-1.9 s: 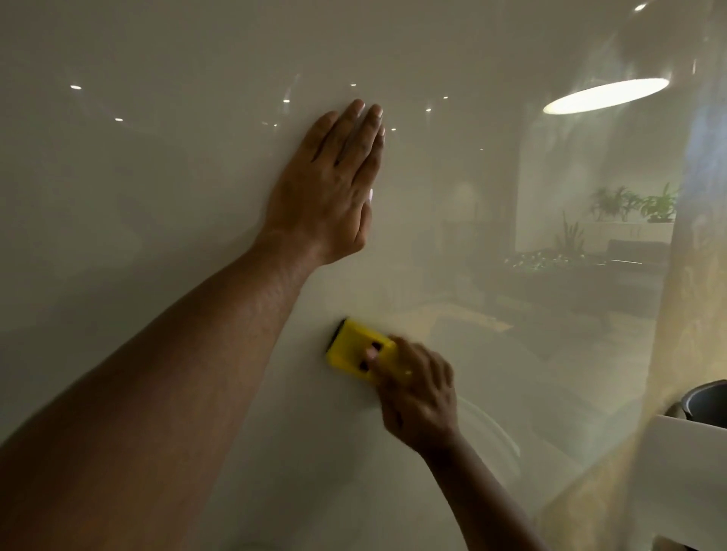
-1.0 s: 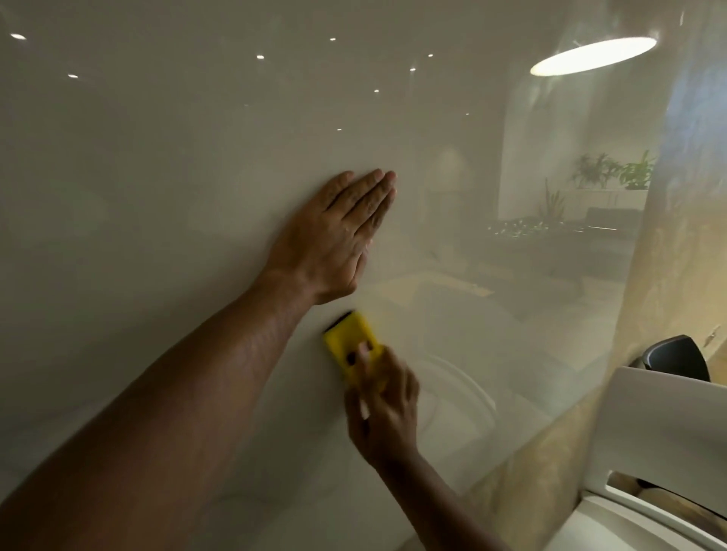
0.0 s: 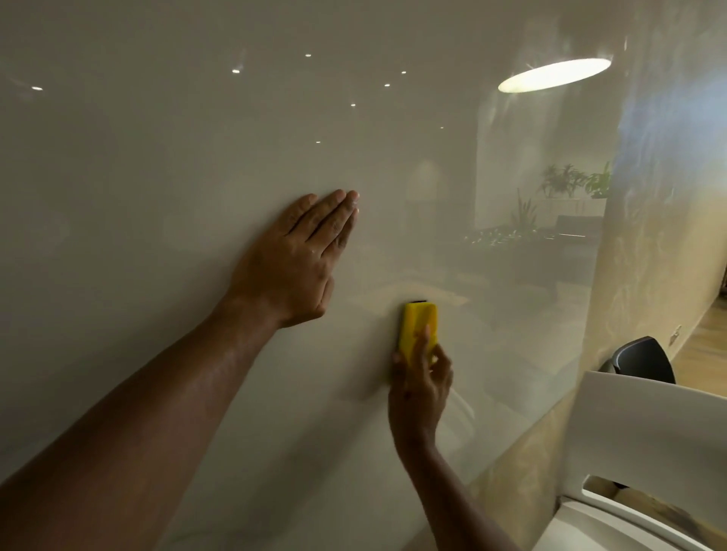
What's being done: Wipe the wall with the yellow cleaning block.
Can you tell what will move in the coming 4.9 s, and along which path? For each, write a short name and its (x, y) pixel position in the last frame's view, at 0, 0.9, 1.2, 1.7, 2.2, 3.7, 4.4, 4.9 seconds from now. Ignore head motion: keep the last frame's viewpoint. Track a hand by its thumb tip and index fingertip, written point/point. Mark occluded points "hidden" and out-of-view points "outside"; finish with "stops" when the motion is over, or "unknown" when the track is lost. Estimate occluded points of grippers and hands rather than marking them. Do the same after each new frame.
yellow cleaning block: (418, 336) (404, 403) (421, 419) (407, 428) (395, 441) (206, 460) (94, 445) (58, 484)
left hand: (330, 262)/(353, 202) (360, 308)/(382, 261) (376, 331)/(399, 290) (381, 336)/(400, 294) (377, 353)/(402, 314) (269, 296)/(296, 248) (139, 278)/(184, 222) (71, 293)/(112, 228)
right hand: (402, 358)/(431, 330) (378, 429)/(408, 393) (405, 440)/(444, 410) (395, 447)/(429, 415) (387, 464)/(404, 428) (240, 464)/(219, 431) (134, 478)/(81, 447) (141, 474)/(90, 455)

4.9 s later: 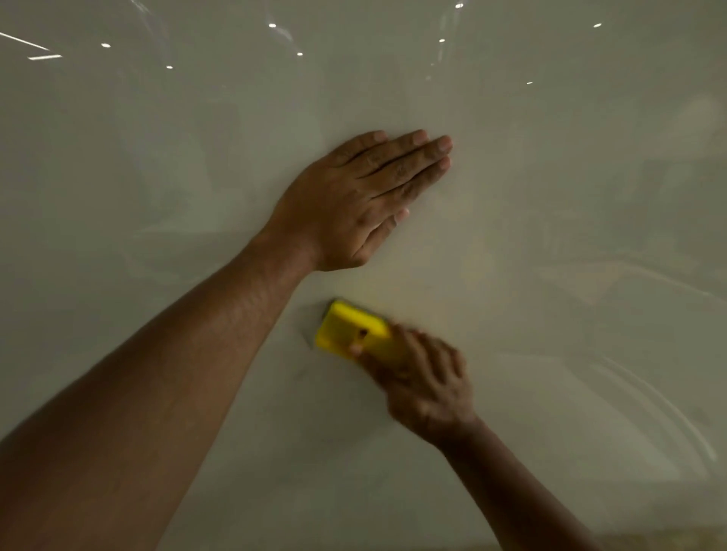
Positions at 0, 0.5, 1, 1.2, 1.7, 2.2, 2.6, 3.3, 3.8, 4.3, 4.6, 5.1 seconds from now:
yellow cleaning block: (360, 336) (340, 317) (305, 375) (288, 390) (295, 360) (294, 321) (281, 383) (326, 483) (355, 477) (359, 469) (370, 481) (435, 410)
left hand: (400, 197)/(437, 144) (384, 200)/(418, 141) (337, 195)/(354, 128) (337, 196)/(353, 127) (328, 197)/(340, 130) (326, 198)/(340, 134) (325, 198)/(338, 135) (320, 204)/(331, 140) (332, 338)/(340, 291) (338, 373)/(352, 336) (341, 385)/(369, 353) (351, 390)/(365, 350)
right hand: (405, 352)/(380, 324) (355, 354)/(328, 323) (341, 384)/(302, 365) (313, 410)/(276, 397) (329, 380)/(287, 364) (326, 351)/(282, 341) (314, 394)/(272, 395) (335, 500)/(320, 496) (384, 480)/(353, 477) (380, 480)/(355, 475) (392, 480)/(365, 478) (441, 421)/(438, 397)

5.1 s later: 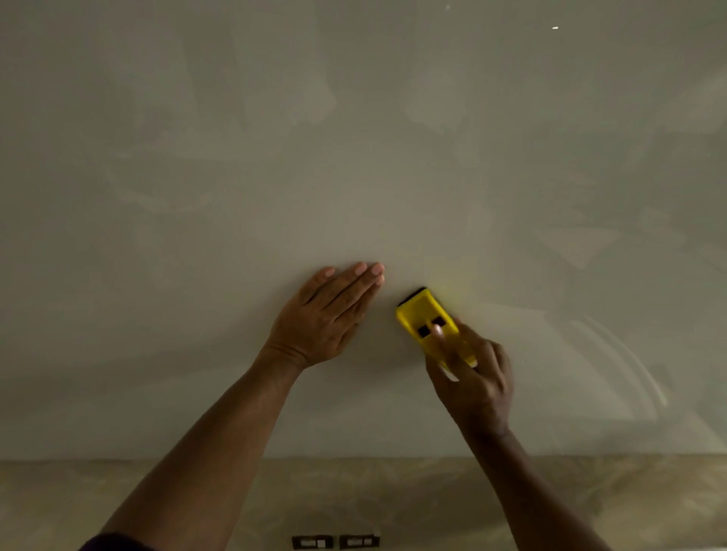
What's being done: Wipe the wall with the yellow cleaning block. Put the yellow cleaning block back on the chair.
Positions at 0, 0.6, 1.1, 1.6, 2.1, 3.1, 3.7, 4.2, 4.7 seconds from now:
yellow cleaning block: (435, 331) (418, 382) (449, 345) (550, 379) (550, 397) (492, 399) (494, 409) (517, 413) (536, 479)
left hand: (356, 307)/(374, 268) (375, 314)/(382, 277) (389, 331)/(419, 303) (389, 344)/(417, 299) (405, 339)/(423, 302) (477, 362)/(515, 349) (475, 362)/(512, 343) (471, 374)/(515, 336) (518, 476)/(552, 449)
right hand: (439, 342)/(440, 318) (438, 390)/(414, 381) (457, 356)/(468, 329) (525, 392)/(569, 377) (527, 388)/(571, 401) (479, 396)/(527, 395) (489, 398)/(523, 410) (500, 409)/(533, 404) (530, 492)/(539, 452)

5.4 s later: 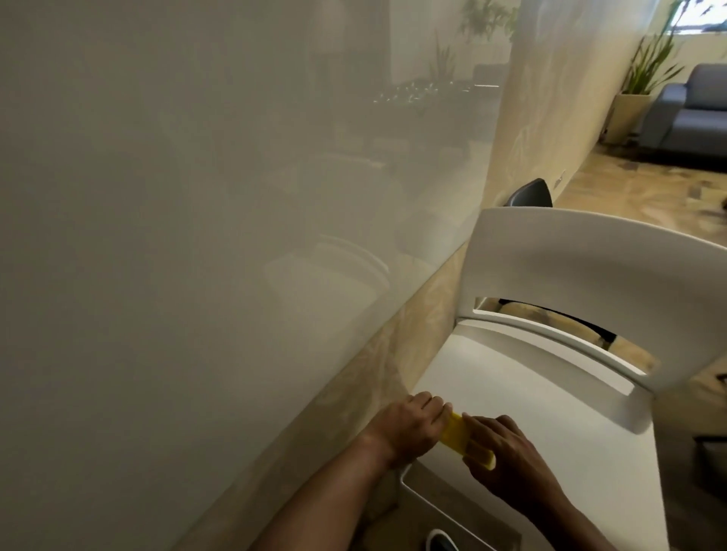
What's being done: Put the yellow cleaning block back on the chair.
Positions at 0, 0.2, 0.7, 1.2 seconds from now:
yellow cleaning block: (457, 433) (490, 441) (522, 455) (530, 451)
left hand: (427, 439)/(444, 413) (457, 450)/(477, 423) (488, 449)/(512, 423) (503, 482)/(526, 442)
right hand: (468, 488)/(464, 434) (500, 496)/(498, 445) (534, 476)/(530, 441) (550, 482)/(546, 438)

